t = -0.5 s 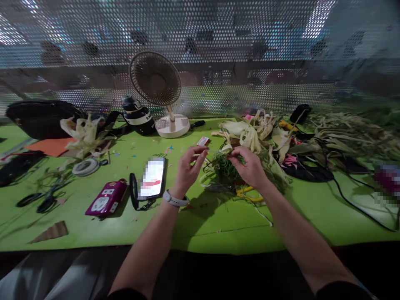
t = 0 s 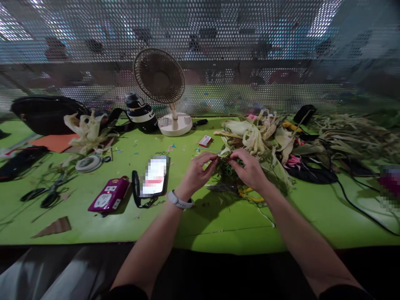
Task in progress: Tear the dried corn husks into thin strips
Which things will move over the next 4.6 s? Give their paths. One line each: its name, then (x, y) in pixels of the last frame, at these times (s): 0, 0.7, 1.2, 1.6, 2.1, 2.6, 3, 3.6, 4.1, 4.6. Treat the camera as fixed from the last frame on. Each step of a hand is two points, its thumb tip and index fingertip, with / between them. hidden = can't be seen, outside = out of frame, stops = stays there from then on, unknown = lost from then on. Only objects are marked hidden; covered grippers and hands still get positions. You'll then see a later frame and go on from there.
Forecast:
left hand: (218, 162)/(221, 160) (218, 162)/(223, 158) (219, 165)/(221, 161) (218, 160)/(215, 159) (219, 165)/(220, 165) (210, 161)/(214, 160) (218, 156)/(216, 168) (220, 158)/(218, 165) (229, 169)/(227, 174) (230, 168)/(227, 175)
right hand: (230, 161)/(229, 162) (229, 162)/(229, 163) (230, 162)/(229, 162) (228, 162)/(228, 163) (229, 163)/(228, 164) (238, 155)/(235, 157) (228, 165)/(223, 168) (226, 163)/(227, 162) (225, 162)/(221, 161) (232, 151)/(230, 161)

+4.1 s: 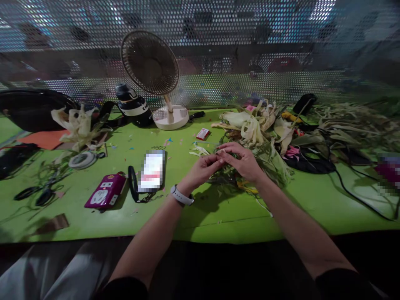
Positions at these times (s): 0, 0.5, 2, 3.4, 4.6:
pale dried corn husk piece: (219, 152) (221, 150) (220, 150) (223, 159) (220, 153)
left hand: (226, 162)/(225, 167) (228, 161)/(225, 168) (220, 153)/(218, 168) (224, 165)/(230, 159) (222, 155)/(227, 160)
right hand: (222, 154)/(219, 154) (229, 144)/(228, 153) (225, 150)/(222, 151) unknown

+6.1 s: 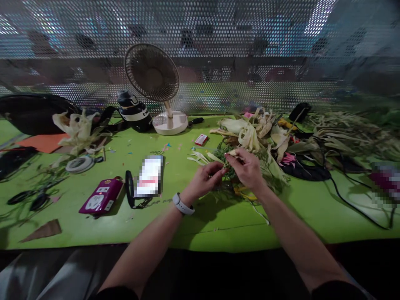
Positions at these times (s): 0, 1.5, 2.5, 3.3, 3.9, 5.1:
left hand: (226, 172)/(224, 174) (214, 162)/(219, 171) (216, 163)/(217, 167) (217, 165)/(221, 162) (219, 163)/(220, 169) (226, 175)/(225, 165)
right hand: (224, 160)/(223, 162) (237, 151)/(223, 157) (226, 154)/(224, 158) (229, 151)/(226, 155) (220, 160)/(216, 158) (223, 154)/(221, 158)

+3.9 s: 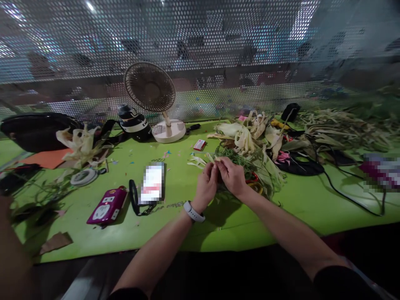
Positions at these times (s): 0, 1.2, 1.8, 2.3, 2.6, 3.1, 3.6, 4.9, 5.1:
pale dried corn husk piece: (214, 161) (223, 165) (219, 163) (217, 161) (217, 161) (215, 161) (222, 162) (219, 157) (220, 162)
left hand: (218, 165)/(220, 171) (225, 176)/(224, 167) (223, 170)/(224, 172) (216, 165)/(220, 162) (221, 166)/(219, 172) (224, 168)/(219, 176) (226, 171)/(223, 175) (222, 168)/(223, 167) (221, 169)/(225, 166)
right hand: (218, 162)/(214, 161) (221, 156)/(219, 160) (228, 152)/(231, 162) (225, 155)/(227, 159) (220, 160)/(221, 162) (215, 174)/(210, 160) (227, 153)/(232, 163) (224, 159)/(225, 162) (223, 159)/(227, 162)

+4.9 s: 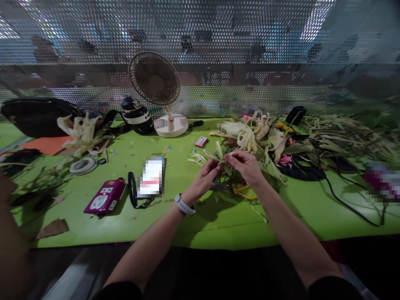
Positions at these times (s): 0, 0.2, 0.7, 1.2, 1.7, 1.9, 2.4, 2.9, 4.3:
pale dried corn husk piece: (221, 155) (221, 160) (226, 158) (204, 154) (184, 155) (182, 158) (169, 147) (192, 156) hidden
bunch of thin corn husk strips: (198, 158) (198, 158) (198, 158) (200, 159) (201, 159) (201, 156) (219, 148) (229, 147) (250, 132)
left hand: (223, 166)/(224, 165) (222, 167)/(226, 165) (224, 167)/(225, 171) (210, 155)/(211, 159) (191, 153)/(190, 156) (189, 157)/(189, 160) (176, 147)/(178, 149) (197, 156)/(196, 157) (213, 126)/(205, 117)
right hand: (226, 158)/(227, 161) (225, 157)/(228, 161) (225, 159)/(228, 159) (239, 146)/(240, 149) (206, 158)/(207, 159) (207, 158)/(208, 159) (220, 141)/(220, 144) (228, 140)/(230, 141) (252, 126)/(251, 127)

